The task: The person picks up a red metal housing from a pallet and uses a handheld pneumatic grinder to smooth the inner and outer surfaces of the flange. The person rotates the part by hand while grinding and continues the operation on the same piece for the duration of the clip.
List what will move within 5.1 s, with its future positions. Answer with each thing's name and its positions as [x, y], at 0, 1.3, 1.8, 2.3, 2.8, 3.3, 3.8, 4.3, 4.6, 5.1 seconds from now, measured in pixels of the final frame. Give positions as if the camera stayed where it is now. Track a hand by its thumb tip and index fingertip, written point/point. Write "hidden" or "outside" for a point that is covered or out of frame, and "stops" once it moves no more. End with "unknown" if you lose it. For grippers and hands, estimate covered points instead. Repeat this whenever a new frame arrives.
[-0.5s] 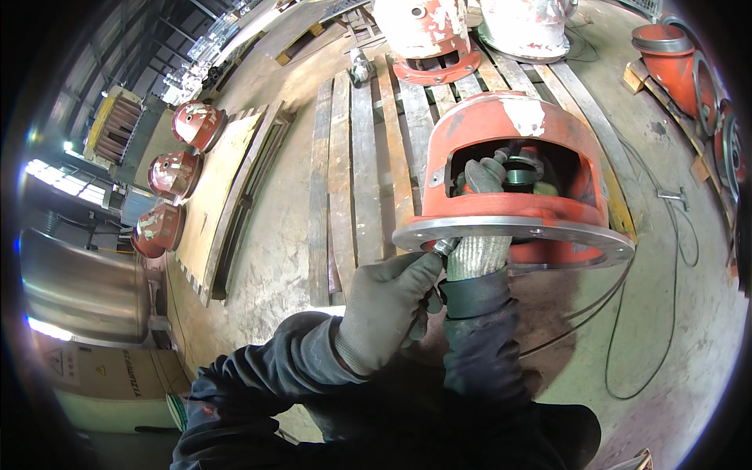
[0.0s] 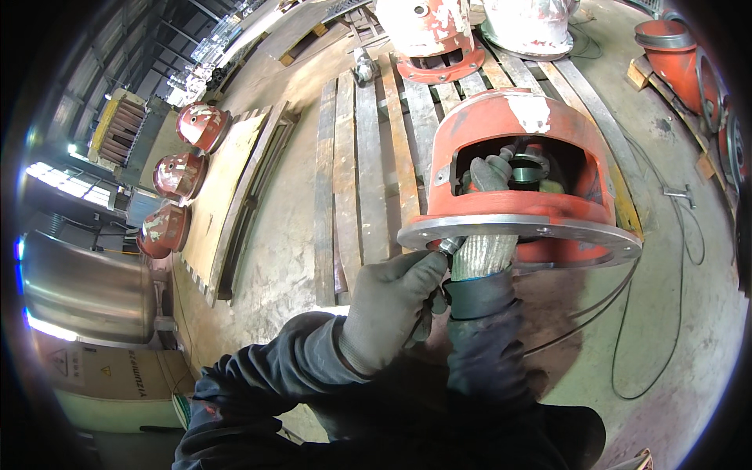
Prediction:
pneumatic grinder with air hose: [481, 204] [482, 202] [483, 199] [485, 200] [486, 200] [487, 201] [485, 199] [485, 222] [516, 230] [557, 228]
left hand: [443, 257]/[448, 288] [439, 251]/[448, 278] [445, 254]/[453, 281] [444, 258]/[453, 285] [446, 257]/[454, 283] [448, 256]/[457, 281] [448, 255]/[456, 284] [440, 282]/[444, 296] [475, 251]/[494, 263] [525, 224]/[544, 212]
right hand: [459, 191]/[484, 165] [440, 190]/[470, 169] [448, 185]/[466, 163] [455, 188]/[470, 164] [467, 181]/[475, 176] [467, 183]/[473, 174] [466, 192]/[472, 176] [463, 198]/[478, 183] [490, 208]/[505, 188] [530, 220]/[544, 191]

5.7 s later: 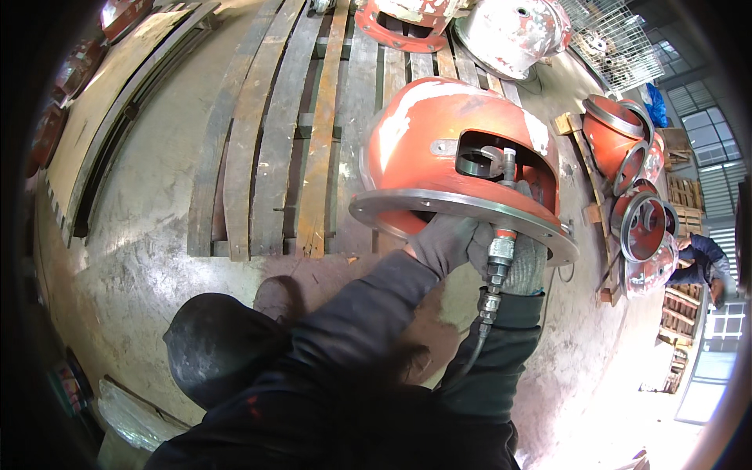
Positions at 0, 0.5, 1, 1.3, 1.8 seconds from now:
left hand: [489, 224]/[505, 208] [482, 228]/[492, 212] [478, 235]/[490, 212] [480, 232]/[490, 210] [497, 207]/[511, 196]

